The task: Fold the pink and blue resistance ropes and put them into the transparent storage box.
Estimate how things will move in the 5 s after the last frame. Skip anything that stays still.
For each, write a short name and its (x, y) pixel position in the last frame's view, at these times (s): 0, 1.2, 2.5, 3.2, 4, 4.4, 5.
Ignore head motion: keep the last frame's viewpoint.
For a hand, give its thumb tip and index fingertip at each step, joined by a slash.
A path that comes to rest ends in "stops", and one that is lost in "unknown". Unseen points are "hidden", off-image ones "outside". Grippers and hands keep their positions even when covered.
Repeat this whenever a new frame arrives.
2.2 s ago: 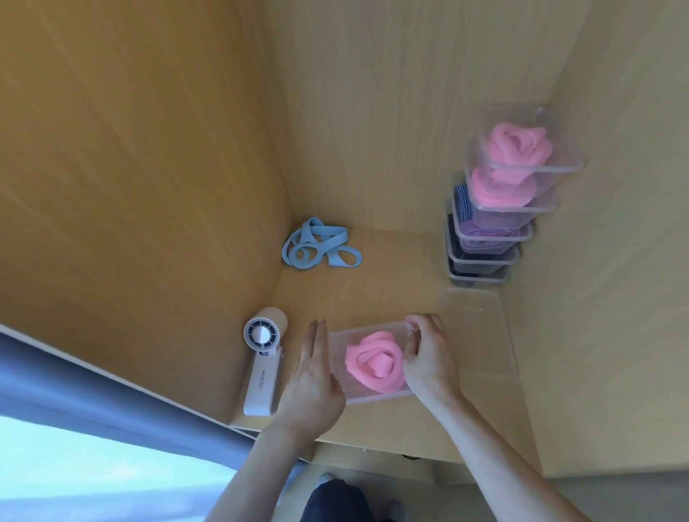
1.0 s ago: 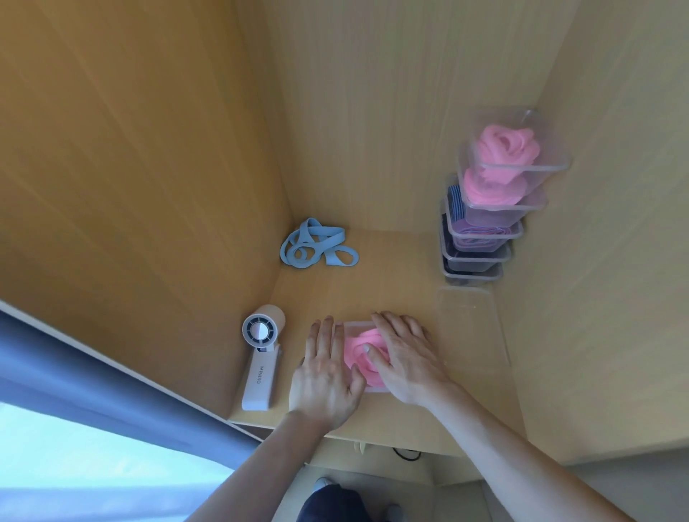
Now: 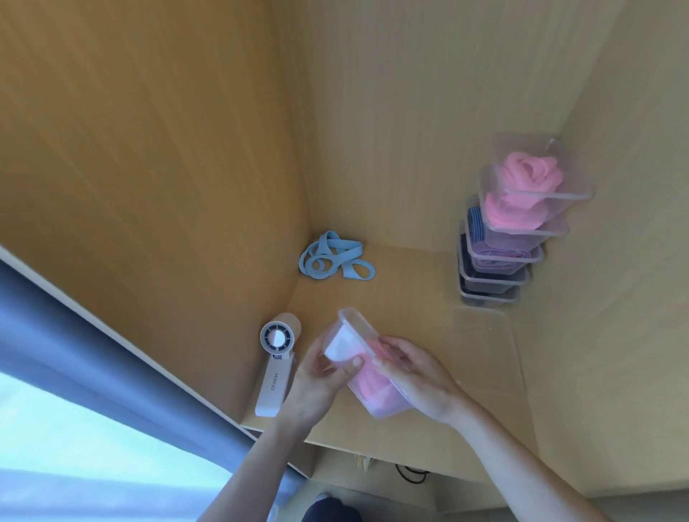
clear lidded box with pink rope: (369, 364) (429, 296) (429, 269) stops
clear plastic storage box: (357, 371) (382, 377) (374, 350) stops
blue resistance ropes: (334, 257) (334, 257) (334, 257) (331, 253) (339, 232) (363, 233) (349, 171)
left hand: (366, 362)/(349, 328) (351, 402)/(328, 363) (349, 381)/(342, 368) (322, 370)/(307, 331) (302, 299)/(309, 284) (322, 177)/(310, 151) (305, 73)/(309, 72)
right hand: (372, 360)/(372, 342) (422, 298)/(432, 292) (395, 292)/(406, 276) (331, 281)/(321, 263) (349, 211)/(342, 212) (356, 157)/(347, 161) (417, 129)/(391, 76)

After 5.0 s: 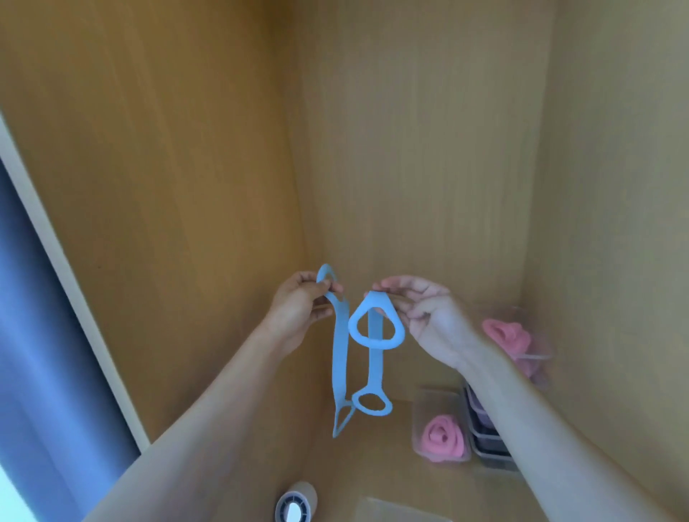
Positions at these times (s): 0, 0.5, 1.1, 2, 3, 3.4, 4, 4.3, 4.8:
blue resistance ropes: (357, 344) (370, 343) (373, 324) (372, 330) (384, 314) (388, 306) (387, 318) (385, 320) (391, 311)
left hand: (327, 283)/(329, 281) (331, 269)/(339, 265) (350, 247)/(358, 239) (359, 242)/(373, 238) (383, 326)/(393, 334) (383, 380)/(385, 375) (362, 399)/(366, 381) (393, 381)/(394, 369) (388, 327)/(389, 337)
right hand: (403, 316)/(382, 287) (376, 276)/(372, 271) (372, 249)/(380, 263) (383, 235)/(381, 239) (382, 198)/(380, 205) (384, 191)/(380, 197) (385, 193)/(382, 198) (378, 194)/(376, 201) (390, 194)/(387, 198)

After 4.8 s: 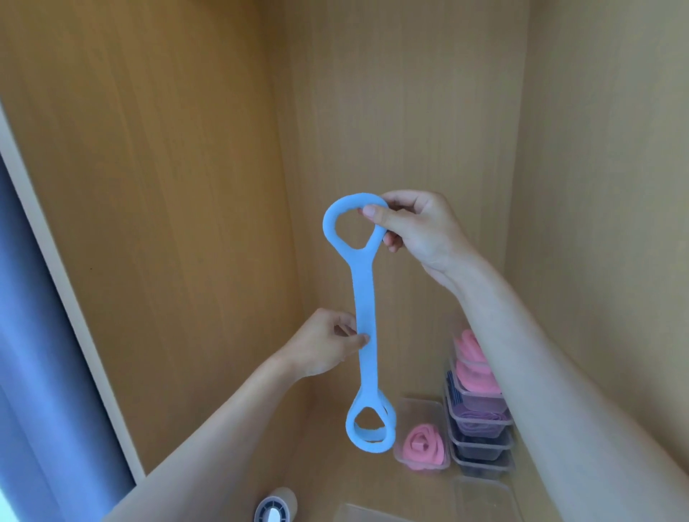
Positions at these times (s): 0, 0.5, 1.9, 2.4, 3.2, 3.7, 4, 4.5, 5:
blue resistance ropes: (366, 321) (346, 333) (346, 394) (358, 423) (350, 447) (341, 441) (333, 447) (328, 444) (356, 492)
left hand: (367, 336)/(366, 346) (321, 290)/(328, 295) (314, 380)/(311, 371) (332, 428)/(349, 425) (335, 445)/(350, 446) (345, 447)/(354, 432) (336, 451)/(339, 438) (322, 433)/(340, 426) (354, 482)/(356, 482)
right hand: (366, 210)/(363, 213) (387, 369)/(378, 352) (365, 388)/(355, 391) (359, 403)/(349, 412) (364, 435)/(363, 434) (354, 424)/(350, 424) (346, 430)/(341, 423) (346, 428)/(340, 415) (381, 468)/(382, 479)

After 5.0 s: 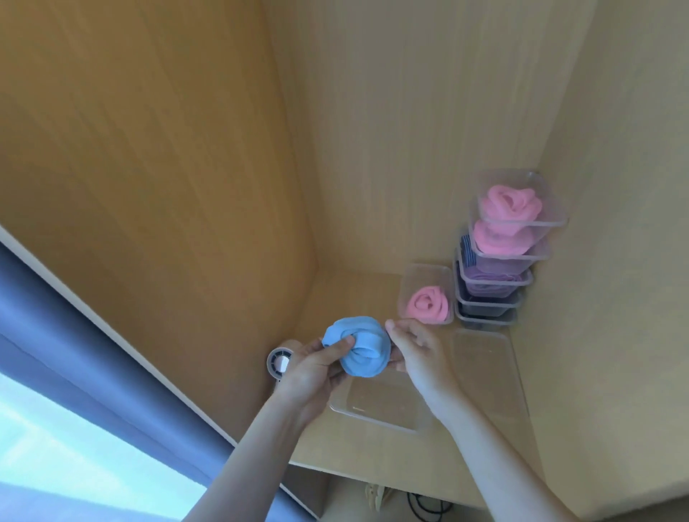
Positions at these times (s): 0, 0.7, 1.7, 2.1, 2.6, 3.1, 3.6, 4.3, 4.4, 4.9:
clear plastic storage box: (379, 399) (379, 384) (386, 385) (383, 383) (377, 394) (377, 394) (384, 397) (381, 391) (383, 390) (396, 391)
blue resistance ropes: (357, 346) (381, 402) (389, 405) (389, 405) (389, 405) (389, 405) (389, 405) (388, 400) (389, 397) (400, 400)
clear plastic lid: (489, 375) (489, 375) (478, 359) (452, 361) (372, 381) (376, 393) (384, 390) (380, 386) (382, 385) (394, 384)
left hand: (355, 338)/(357, 337) (360, 402)/(347, 377) (379, 410)/(377, 382) (368, 392)/(366, 361) (350, 372)/(352, 372) (350, 373)/(342, 346) (349, 377)/(354, 352) (355, 368)/(362, 345) (358, 366)/(366, 342) (345, 352)/(356, 354)
right hand: (383, 326)/(384, 335) (390, 384)/(396, 384) (467, 418)/(467, 419) (472, 398)/(464, 399) (426, 394)/(433, 404) (438, 395)/(439, 387) (438, 391)/(429, 369) (396, 389)/(403, 355) (383, 406)/(396, 361) (403, 453)/(398, 391)

